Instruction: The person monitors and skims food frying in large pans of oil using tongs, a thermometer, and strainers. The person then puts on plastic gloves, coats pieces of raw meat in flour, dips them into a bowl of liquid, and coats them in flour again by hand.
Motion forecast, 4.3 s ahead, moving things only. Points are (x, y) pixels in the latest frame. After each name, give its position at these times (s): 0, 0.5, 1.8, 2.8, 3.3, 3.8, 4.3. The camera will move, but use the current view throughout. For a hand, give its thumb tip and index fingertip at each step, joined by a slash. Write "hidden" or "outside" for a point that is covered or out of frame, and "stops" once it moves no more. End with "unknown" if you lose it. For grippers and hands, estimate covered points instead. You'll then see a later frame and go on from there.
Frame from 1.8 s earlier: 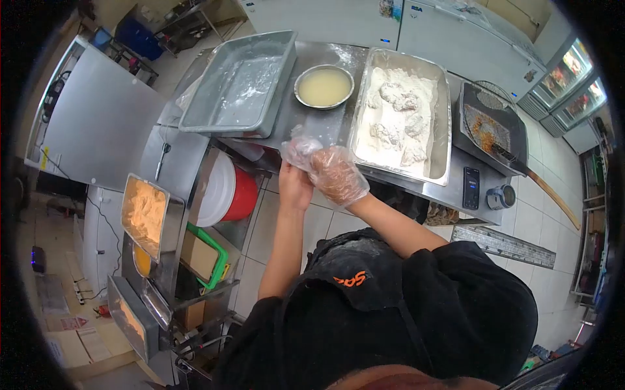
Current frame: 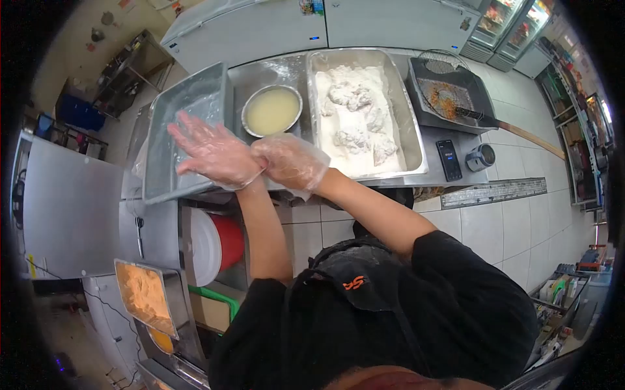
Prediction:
left hand: (181, 163)/(178, 126) (351, 101)/(328, 88) (356, 131)/(348, 147) (347, 96)/(341, 101) (340, 112)/(341, 105) (354, 123)/(350, 131) (347, 124)/(354, 135)
right hand: (264, 166)/(263, 162) (373, 87)/(380, 93) (386, 139)/(382, 151) (362, 92)/(366, 97) (365, 108)/(360, 107) (372, 118)/(377, 129) (384, 121)/(376, 137)

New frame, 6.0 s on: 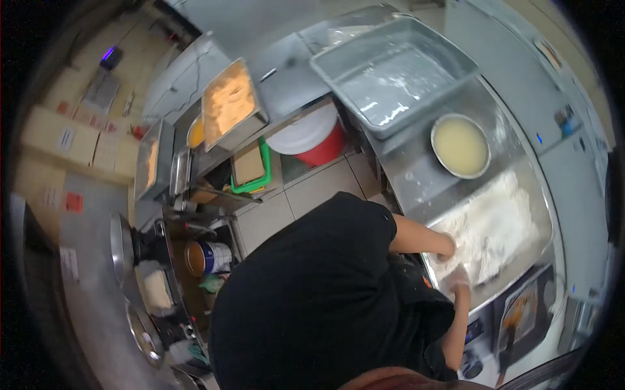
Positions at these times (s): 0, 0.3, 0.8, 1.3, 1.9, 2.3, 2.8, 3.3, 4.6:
left hand: (431, 255)/(433, 253) (446, 248)/(452, 242) (437, 243)/(444, 244) (429, 252)/(439, 254) (441, 246)/(447, 237) (439, 247)/(453, 241) (458, 250)/(472, 238) (498, 238)/(502, 215) (454, 248)/(456, 234)
right hand: (449, 276)/(453, 270) (458, 276)/(459, 271) (454, 264)/(462, 255) (450, 277)/(450, 277) (440, 263)/(444, 265) (450, 275)/(453, 271) (472, 273)/(472, 270) (449, 252)/(453, 250) (475, 276)/(475, 269)

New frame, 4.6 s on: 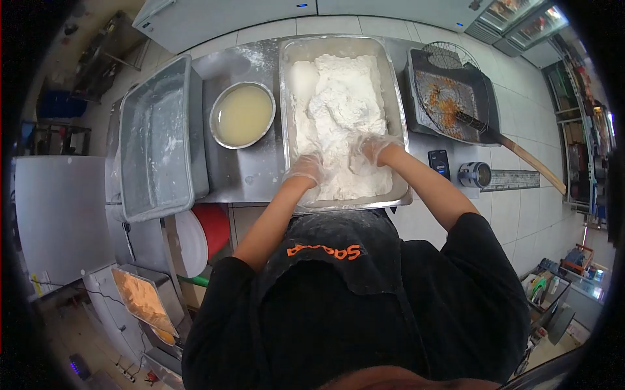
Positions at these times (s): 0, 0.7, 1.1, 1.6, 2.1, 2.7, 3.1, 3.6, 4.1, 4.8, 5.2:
raw chicken piece: hidden (334, 151) (331, 153) (314, 161) (235, 108) (240, 120) (243, 120) (221, 110) (228, 102) (326, 74) (326, 74)
raw chicken piece: hidden (355, 161) (357, 161) (366, 159) (250, 104) (253, 112) (253, 115) (239, 98) (241, 104) (357, 69) (357, 69)
left hand: (331, 174)/(319, 165) (332, 155)/(320, 154) (334, 155)/(318, 159) (311, 161)/(295, 161) (223, 113)/(216, 114) (233, 126)/(233, 123) (231, 121)/(230, 120) (202, 106)/(197, 111) (213, 93)/(208, 99) (336, 114)/(322, 93) (340, 148)/(326, 128)
right hand: (376, 154)/(370, 150) (358, 156)/(364, 155) (362, 158)/(365, 152) (371, 153)/(373, 144) (251, 105)/(248, 101) (253, 120)/(253, 119) (248, 119)/(250, 119) (229, 92)/(234, 85) (229, 92)/(237, 89) (348, 96)/(360, 96) (356, 125)/(351, 117)

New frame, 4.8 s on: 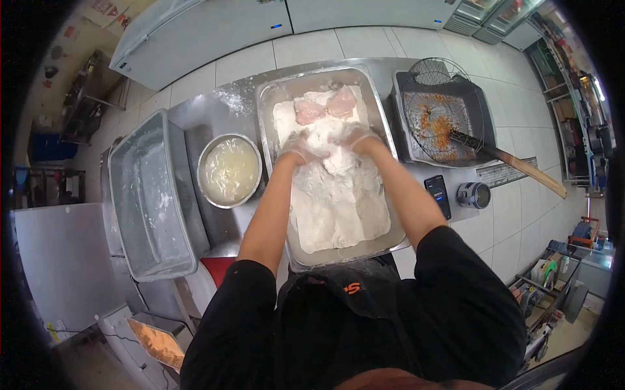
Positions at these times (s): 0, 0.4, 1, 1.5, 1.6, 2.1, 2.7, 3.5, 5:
raw chicken piece: hidden hidden hidden hidden hidden hidden (309, 181) (327, 165) (220, 160)
raw chicken piece: hidden hidden hidden hidden hidden hidden (346, 169) (353, 164) (236, 153)
left hand: (325, 159)/(308, 136) (333, 198)/(317, 174) (328, 182)/(309, 146) (324, 198)/(319, 179) (326, 195)/(317, 178) (328, 199)/(320, 179) (323, 173)/(305, 161) (325, 176)/(325, 164) (208, 174)/(204, 168)
right hand: (335, 138)/(348, 134) (347, 167)/(341, 157) (347, 167)/(338, 144) (355, 180)/(351, 170) (353, 189)/(349, 185) (363, 191)/(361, 186) (358, 163)/(356, 160) (364, 164)/(365, 156) (231, 160)/(227, 156)

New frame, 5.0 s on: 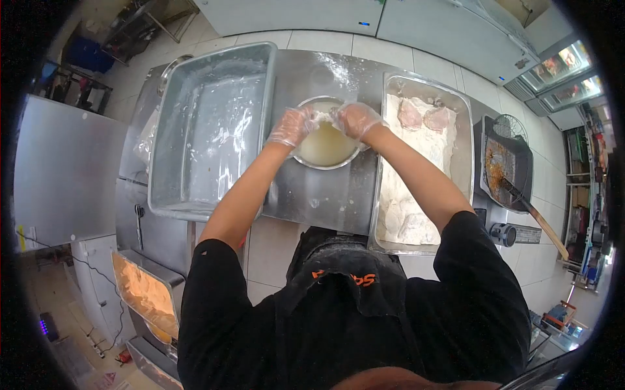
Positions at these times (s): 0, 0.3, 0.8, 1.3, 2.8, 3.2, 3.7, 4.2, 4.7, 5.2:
raw chicken piece: (321, 118) (317, 129) (323, 137) (313, 124) (410, 130) stops
raw chicken piece: (339, 119) (336, 132) (338, 139) (345, 129) (433, 128) stops
raw chicken piece: hidden hidden hidden hidden hidden hidden hidden hidden (403, 179) (396, 161)
left hand: (318, 124)/(313, 117) (313, 137)/(311, 129) (318, 141)/(319, 140) (316, 119)/(307, 113) (415, 217)/(414, 196) (411, 175)/(405, 145) (394, 194)/(390, 192) (398, 196)/(398, 175) (409, 195)/(399, 176) (403, 169)/(396, 153)
right hand: (348, 122)/(342, 117) (340, 135)/(336, 130) (338, 142)/(338, 143) (341, 123)/(346, 118) (436, 220)/(427, 202) (441, 176)/(438, 161) (425, 198)/(418, 187) (418, 203)/(417, 199) (431, 192)/(428, 181) (434, 183)/(433, 182)

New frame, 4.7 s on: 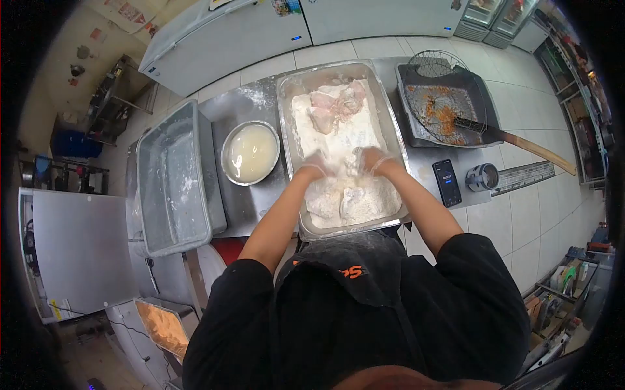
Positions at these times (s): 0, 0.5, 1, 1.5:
raw chicken piece: (329, 165) (327, 152) (326, 149) (314, 150)
raw chicken piece: (355, 163) (361, 162) (374, 150) (359, 146)
left hand: (338, 178)/(327, 164) (335, 156)/(327, 144) (322, 147)/(313, 143) (314, 146)/(307, 146)
right hand: (364, 166)/(360, 157) (371, 156)/(373, 156) (379, 146)/(384, 147) (357, 143)/(362, 140)

